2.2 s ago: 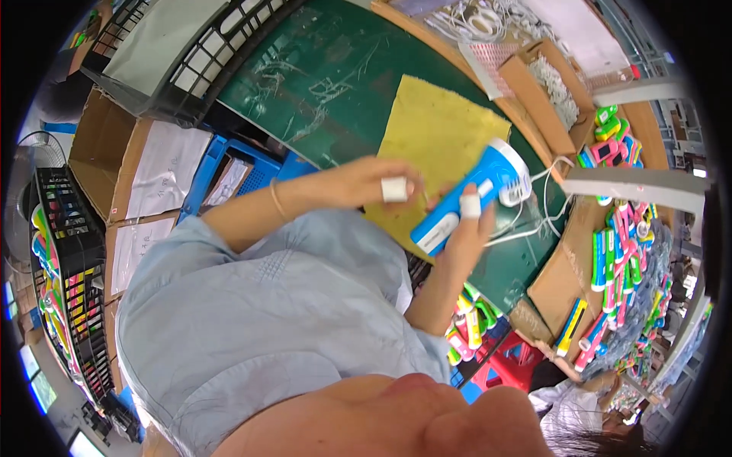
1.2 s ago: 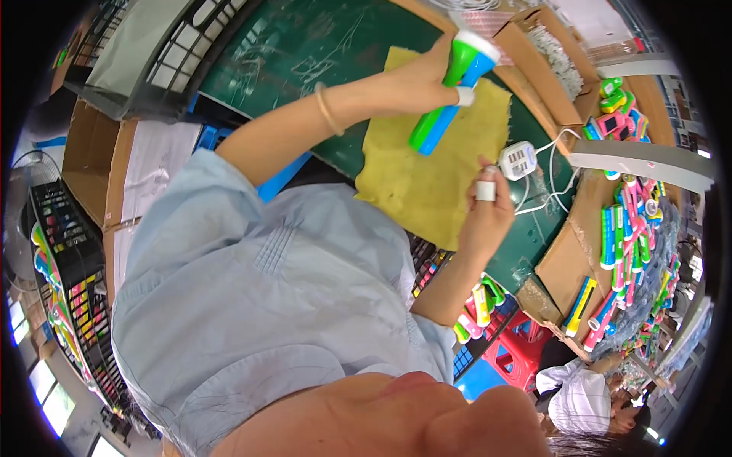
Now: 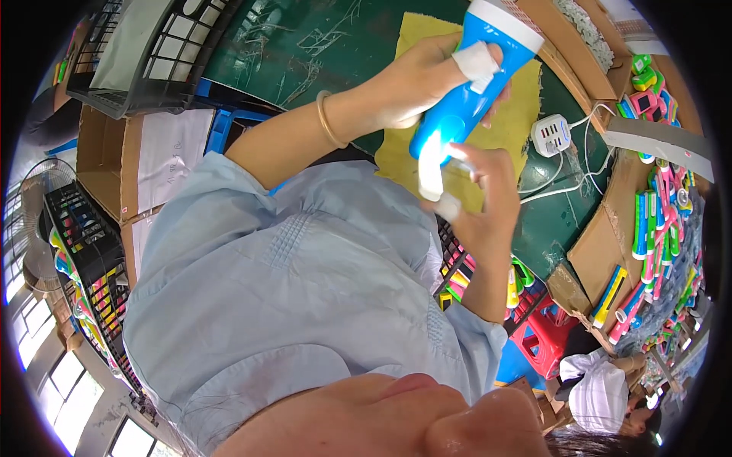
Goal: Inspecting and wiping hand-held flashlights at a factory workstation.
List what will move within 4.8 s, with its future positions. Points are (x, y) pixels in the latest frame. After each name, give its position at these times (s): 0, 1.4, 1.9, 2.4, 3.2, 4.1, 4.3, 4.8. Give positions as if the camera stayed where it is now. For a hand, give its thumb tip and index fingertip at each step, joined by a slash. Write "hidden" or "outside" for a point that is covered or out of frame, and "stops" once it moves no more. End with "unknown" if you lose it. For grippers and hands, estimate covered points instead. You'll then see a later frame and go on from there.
blue and green flashlight: (471, 91) (456, 127) (450, 129) (438, 98) (466, 170) (454, 154) (454, 160) (455, 161)
white USB charging cable: (462, 167) (487, 168) (474, 147) (506, 173) (560, 124) (552, 91) (540, 112) (548, 131)
left hand: (489, 42)/(506, 70) (455, 174)/(466, 80) (455, 163)/(461, 101) (464, 129)/(449, 70) (470, 191)/(477, 141) (465, 191)/(470, 134) (460, 184)/(466, 131) (433, 201)/(464, 104)
right hand: (437, 187)/(444, 163) (482, 172)/(470, 179) (473, 157)/(478, 174) (503, 175)/(511, 158) (413, 157)/(498, 124) (389, 194)/(486, 97) (374, 188)/(471, 112) (378, 172)/(477, 119)

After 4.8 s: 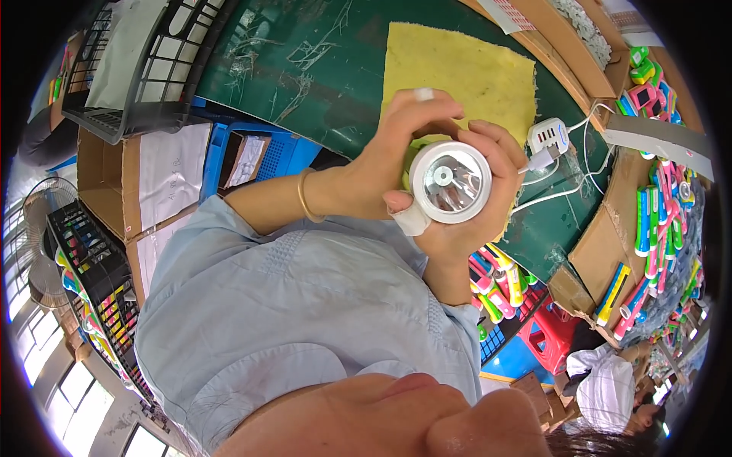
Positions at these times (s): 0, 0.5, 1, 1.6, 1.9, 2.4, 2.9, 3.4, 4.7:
blue and green flashlight: (447, 179) (457, 179) (457, 178) (457, 178) (450, 174) (450, 176) (450, 176) (450, 172) (467, 169)
white USB charging cable: (540, 160) (542, 160) (538, 151) (528, 136) (535, 153) (534, 153) (533, 155) (538, 154) (546, 168)
left hand: (426, 222)/(456, 119) (454, 207)/(466, 146) (454, 205)/(466, 144) (450, 204)/(467, 130) (441, 190)/(468, 197) (439, 187)/(468, 198) (439, 189)/(469, 197) (433, 201)/(464, 189) (458, 212)/(469, 133)
right hand: (371, 194)/(470, 134) (381, 190)/(469, 132) (386, 198)/(466, 128) (386, 187)/(462, 129) (398, 170)/(469, 127) (400, 172)/(470, 126) (398, 171)/(469, 127) (404, 182)/(480, 127) (416, 188)/(495, 132)

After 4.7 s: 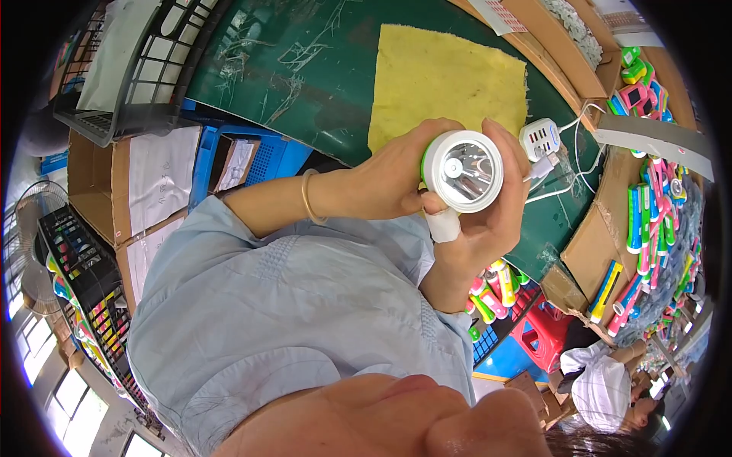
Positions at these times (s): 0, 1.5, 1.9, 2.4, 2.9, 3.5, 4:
blue and green flashlight: (460, 170) (463, 180) (459, 182) (463, 187) (438, 106) (449, 105) (465, 117)
white USB charging cable: (540, 168) (537, 162) (528, 126) (522, 124) (500, 194) (488, 184) (503, 174)
left hand: (450, 215)/(461, 134) (454, 208)/(465, 144) (445, 213)/(468, 150) (449, 212)/(474, 151) (436, 46)/(487, 66) (478, 102)/(478, 71) (468, 83)/(488, 85)
right hand: (408, 191)/(488, 133) (396, 168)/(474, 131) (390, 213)/(446, 132) (396, 223)/(454, 134) (432, 163)/(457, 125) (422, 145)/(438, 128) (498, 143)/(443, 124)

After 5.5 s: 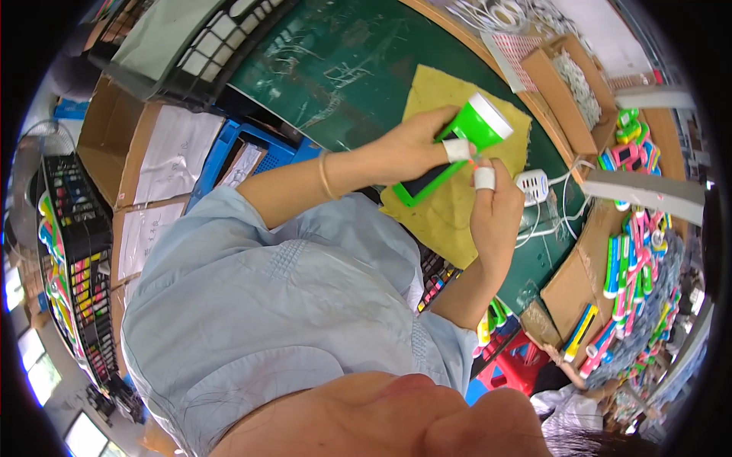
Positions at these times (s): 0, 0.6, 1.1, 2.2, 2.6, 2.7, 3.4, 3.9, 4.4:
blue and green flashlight: (451, 151) (442, 210) (421, 209) (447, 168) (442, 152) (506, 164) (590, 283) stops
white USB charging cable: (477, 163) hidden hidden (485, 248) stops
yellow and green flashlight: hidden outside outside hidden hidden hidden outside (525, 12) (474, 204)
left hand: (475, 150)/(473, 131) (460, 224)/(470, 162) (403, 249)/(408, 219) (443, 159)/(457, 136) (437, 122)/(461, 120) (443, 108)/(461, 99) outside (437, 12)/outside (431, 202)/(455, 188)
right hand: (481, 166)/(479, 174) (483, 186)/(509, 169) (459, 168)/(470, 162) (415, 194)/(460, 178) (419, 192)/(453, 175) (484, 199)/(508, 198) (570, 239)/(581, 235) (538, 148)/(608, 145) (542, 194)/(538, 191)

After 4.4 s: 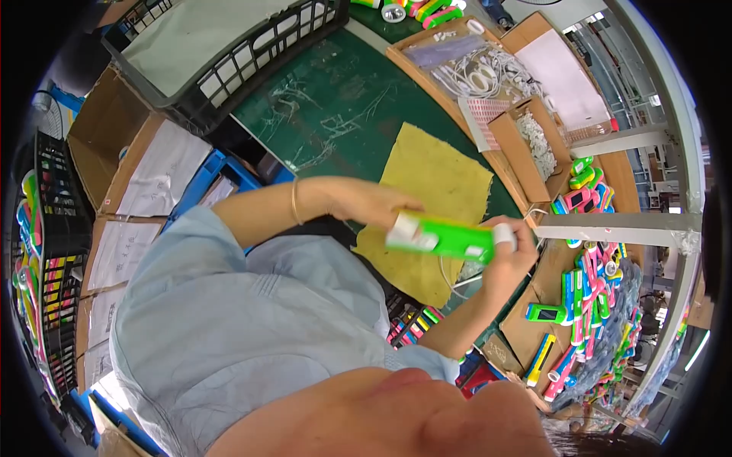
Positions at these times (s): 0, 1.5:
yellow and green flashlight: (446, 239) (428, 190)
left hand: (409, 240)/(425, 229) (448, 191)/(447, 183)
right hand: (500, 231)/(496, 229) (441, 246)/(447, 239)

